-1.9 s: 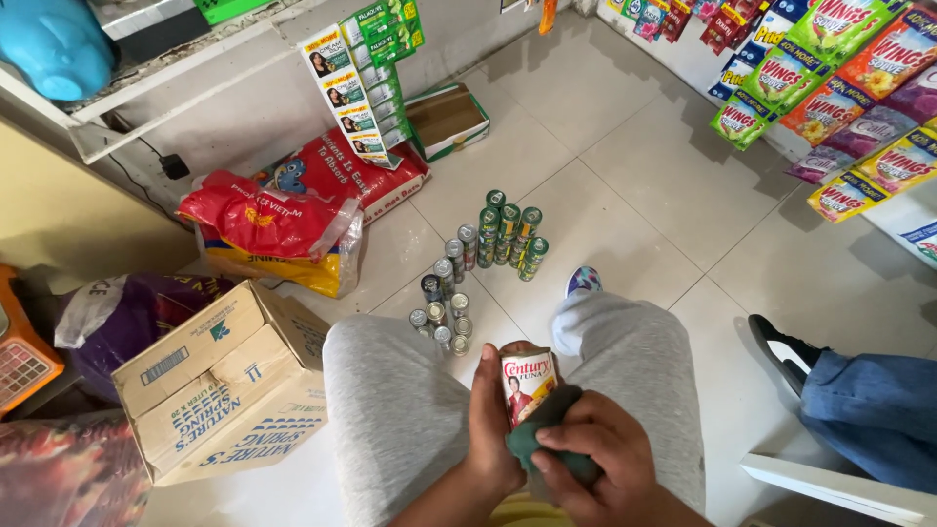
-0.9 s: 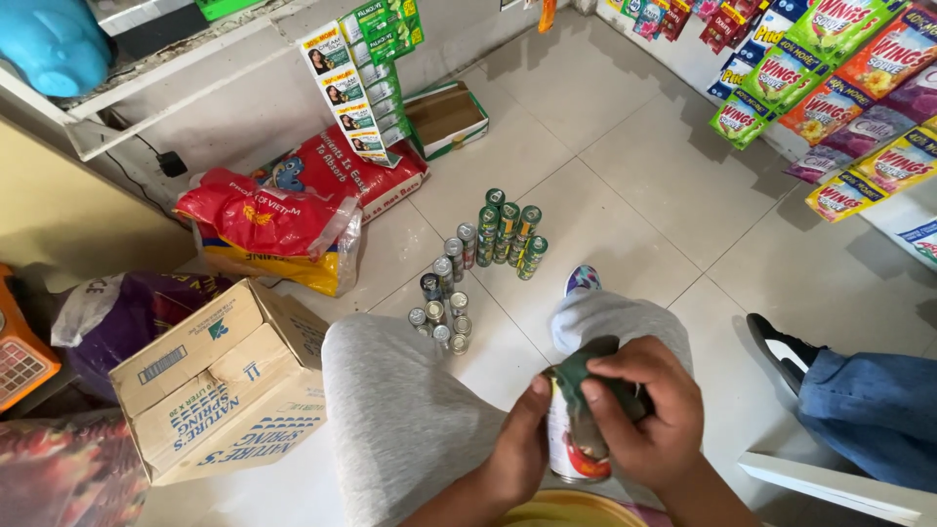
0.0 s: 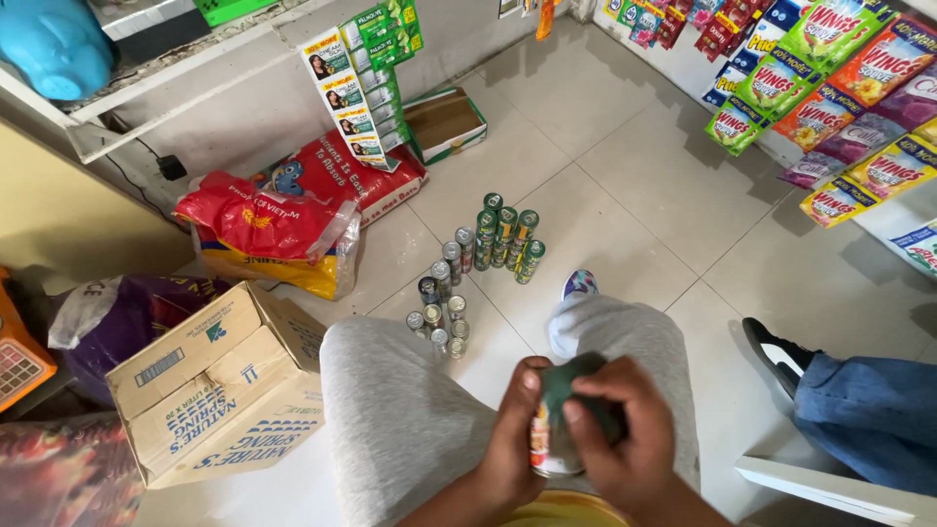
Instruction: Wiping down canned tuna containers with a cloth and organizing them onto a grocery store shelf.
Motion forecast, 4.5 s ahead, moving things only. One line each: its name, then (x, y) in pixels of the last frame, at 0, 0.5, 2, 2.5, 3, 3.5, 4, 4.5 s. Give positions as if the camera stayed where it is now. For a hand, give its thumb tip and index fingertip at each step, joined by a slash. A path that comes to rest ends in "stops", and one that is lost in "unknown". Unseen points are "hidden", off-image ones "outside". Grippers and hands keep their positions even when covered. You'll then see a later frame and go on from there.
Century Tuna can: (550, 427) (560, 427) (564, 425) (551, 401) (528, 382) (537, 393) (577, 428) (552, 398)
dark green cloth: (577, 392) (588, 394) (592, 382) (571, 400) (543, 429) (551, 416) (597, 386) (568, 412)
left hand: (529, 373)/(564, 376) (516, 366)/(574, 376) (530, 366)/(567, 362) (503, 352)/(563, 358) (488, 347)/(532, 349) (512, 363)/(537, 357) (531, 375)/(568, 366) (507, 364)/(560, 365)
right hand: (574, 402)/(588, 384) (571, 414)/(587, 394) (583, 384)/(592, 363) (557, 419)/(559, 395) (531, 444)/(540, 427) (550, 422)/(561, 405) (584, 392)/(594, 377) (551, 428)/(562, 411)

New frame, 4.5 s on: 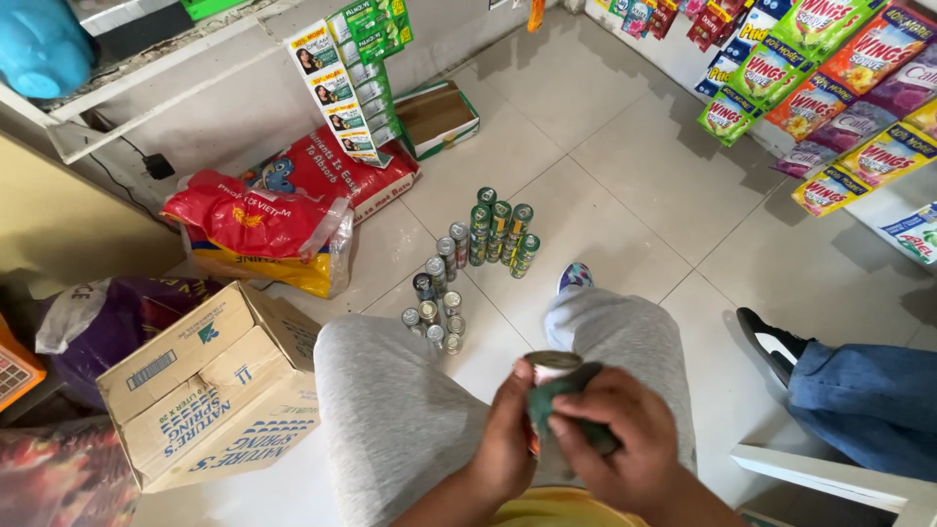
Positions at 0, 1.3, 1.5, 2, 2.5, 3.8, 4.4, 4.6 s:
Century Tuna can: (550, 395) (535, 389) (564, 429) (536, 386) (542, 402) (553, 428) (572, 437) (537, 394)
dark green cloth: (567, 408) (555, 430) (589, 393) (555, 431) (561, 434) (577, 397) (599, 382) (553, 434)
left hand: (505, 361)/(558, 362) (491, 356)/(546, 361) (524, 373)/(573, 374) (490, 357)/(551, 356) (508, 366)/(551, 367) (527, 370)/(562, 373) (532, 376)/(569, 372) (502, 362)/(548, 361)
right hand: (549, 425)/(560, 407) (541, 446)/(551, 430) (571, 403)/(583, 389) (539, 446)/(551, 431) (550, 443)/(565, 426) (566, 406)/(579, 396) (581, 388)/(592, 375) (546, 438)/(560, 424)

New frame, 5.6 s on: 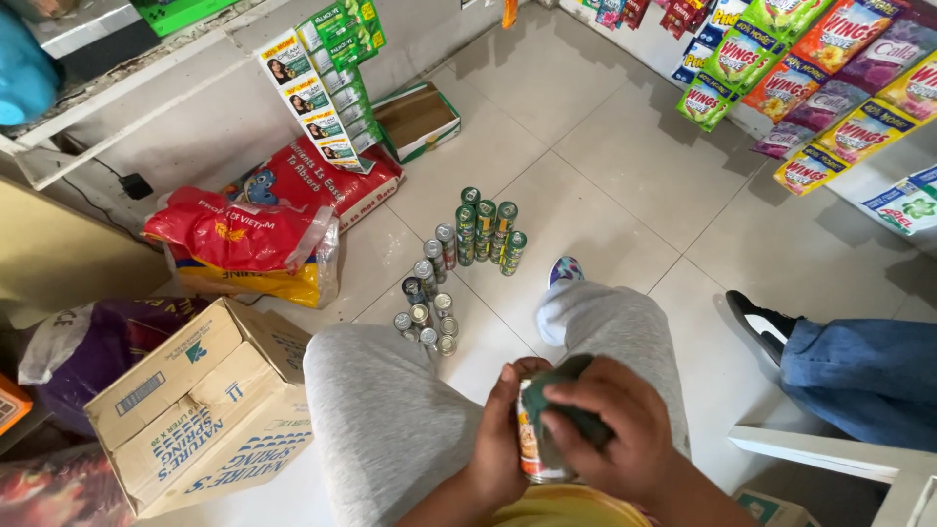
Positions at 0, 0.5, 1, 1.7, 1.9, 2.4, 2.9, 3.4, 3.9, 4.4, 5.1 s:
Century Tuna can: (537, 430) (517, 397) (526, 396) (514, 381) (528, 382) (521, 387) (530, 386) (537, 385) (536, 392) (537, 394) (549, 389)
dark green cloth: (564, 404) (540, 436) (542, 434) (534, 422) (558, 407) (540, 430) (574, 393) (640, 371) (627, 406) (658, 369) (591, 410)
left hand: (498, 363)/(547, 372) (475, 356)/(531, 363) (489, 365)/(539, 373) (478, 362)/(529, 358) (481, 361)/(536, 356) (484, 363)/(527, 355) (512, 369)/(534, 344) (567, 406)/(533, 337) (568, 409)/(534, 352) (575, 413)/(535, 357) (572, 413)/(556, 350)
right hand: (542, 422)/(550, 399) (525, 458)/(533, 438) (532, 447)/(547, 430) (524, 439)/(537, 418) (535, 426)/(549, 406) (520, 454)/(539, 428) (562, 415)/(582, 354) (616, 390)/(625, 346) (612, 429)/(617, 370) (645, 383)/(672, 349) (558, 412)/(581, 377)

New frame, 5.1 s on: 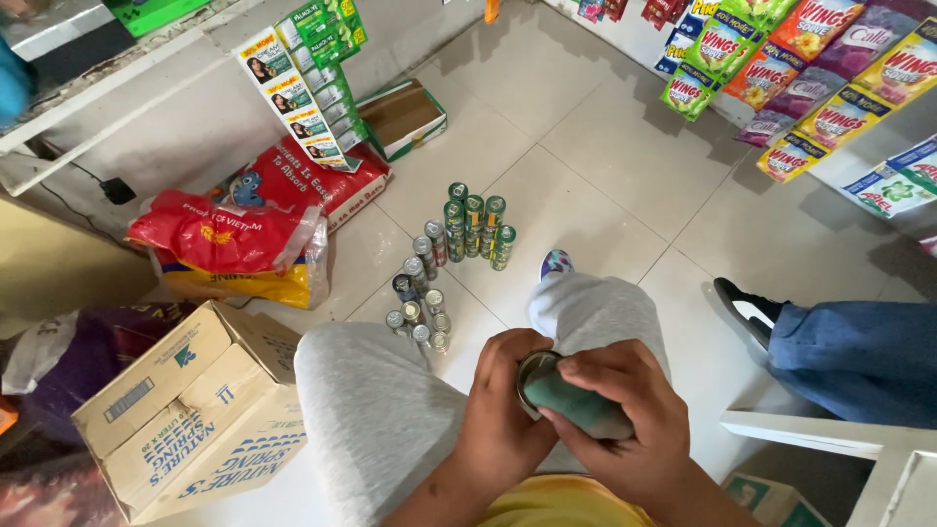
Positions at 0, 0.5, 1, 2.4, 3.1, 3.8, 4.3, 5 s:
dark green cloth: (577, 403) (579, 395) (603, 391) (588, 386) (581, 402) (578, 414) (562, 422) (560, 420)
left hand: (561, 406)/(541, 344) (566, 405)/(548, 349) (556, 396)/(534, 344) (556, 399)/(541, 339) (555, 391)/(535, 335) (540, 404)/(538, 338) (550, 410)/(546, 352) (545, 411)/(542, 346)
right hand: (545, 406)/(565, 370) (550, 394)/(570, 364) (579, 407)/(592, 366) (572, 412)/(573, 366) (564, 407)/(577, 377) (558, 426)/(573, 392) (540, 433)/(555, 405) (540, 417)/(562, 391)

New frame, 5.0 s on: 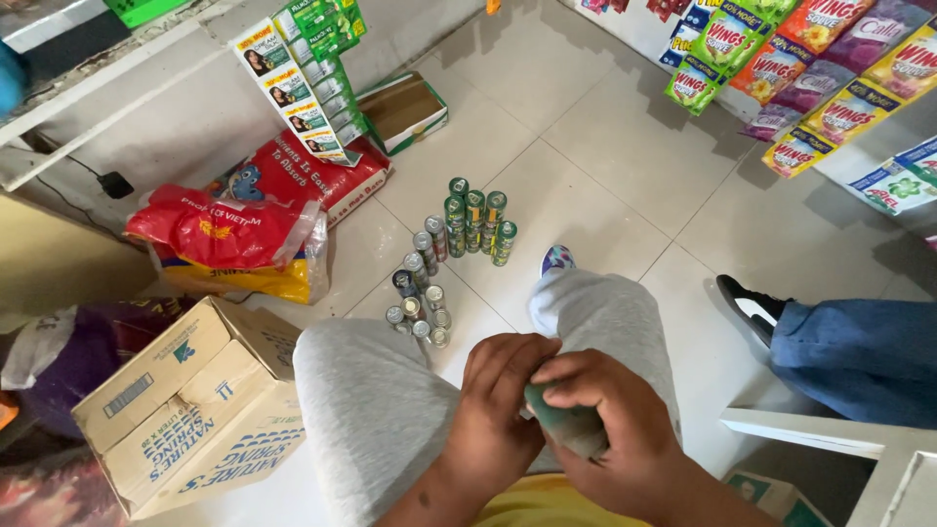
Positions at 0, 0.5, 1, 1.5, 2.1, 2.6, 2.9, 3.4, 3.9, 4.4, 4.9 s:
Century Tuna can: (539, 381) (542, 376) (542, 401) (476, 346) (537, 382) (539, 392) (553, 383) (540, 394) (523, 383) (542, 377) (534, 381)
dark green cloth: (564, 416) (606, 394) (579, 403) (559, 430) (655, 426) (598, 450) (570, 454) (570, 463) (569, 444) (564, 434) (558, 444)
left hand: (547, 406)/(545, 341) (558, 396)/(547, 335) (562, 414)/(554, 350) (526, 360)/(492, 304) (568, 392)/(541, 327) (573, 406)/(556, 344) (569, 382)/(565, 352) (551, 400)/(551, 363) (537, 381)/(533, 345) (549, 393)/(550, 352) (538, 388)/(540, 349)
right hand: (543, 412)/(566, 387) (573, 403)/(602, 372) (558, 401)/(573, 379) (557, 434)/(565, 401) (611, 425)/(674, 396) (573, 495)/(590, 420) (543, 478)/(563, 436) (558, 461)/(556, 445) (538, 442)/(562, 420) (545, 427)/(557, 414) (543, 447)/(550, 430)

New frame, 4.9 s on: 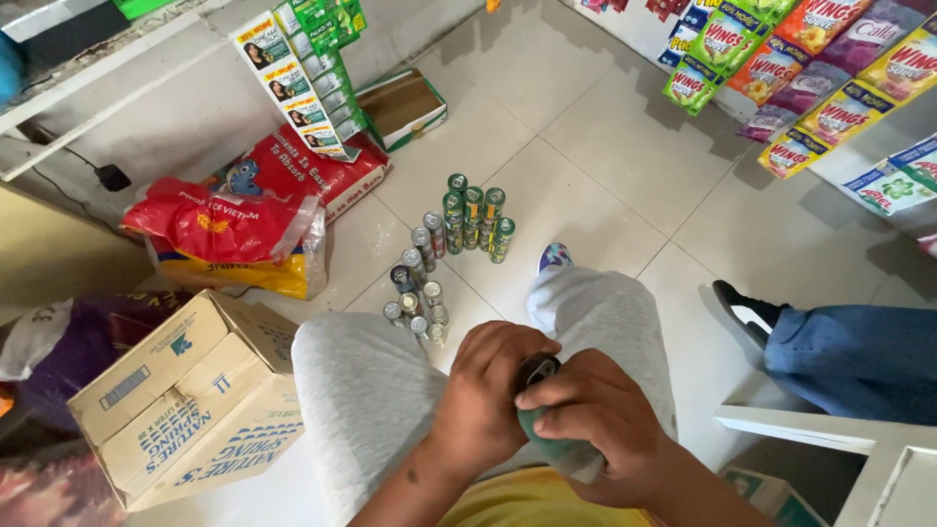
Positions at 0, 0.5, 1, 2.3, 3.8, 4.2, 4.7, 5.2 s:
Century Tuna can: (536, 378) (535, 367) (536, 369) (489, 339) (471, 304) (458, 159) outside outside
dark green cloth: (559, 441) (559, 431) (560, 428) (537, 402) (567, 332) (543, 162) (688, 3) outside
left hand: (539, 385)/(542, 346) (539, 380)/(543, 340) (545, 388)/(545, 345) (452, 306)/(489, 305) (434, 262)/(473, 264) (428, 123)/(452, 128) outside outside
right hand: (544, 444)/(552, 426) (549, 433)/(551, 414) (545, 434)/(548, 414) (520, 403)/(545, 382) (549, 338)/(562, 313) (541, 161)/(540, 146) (654, 9)/(645, 4) outside

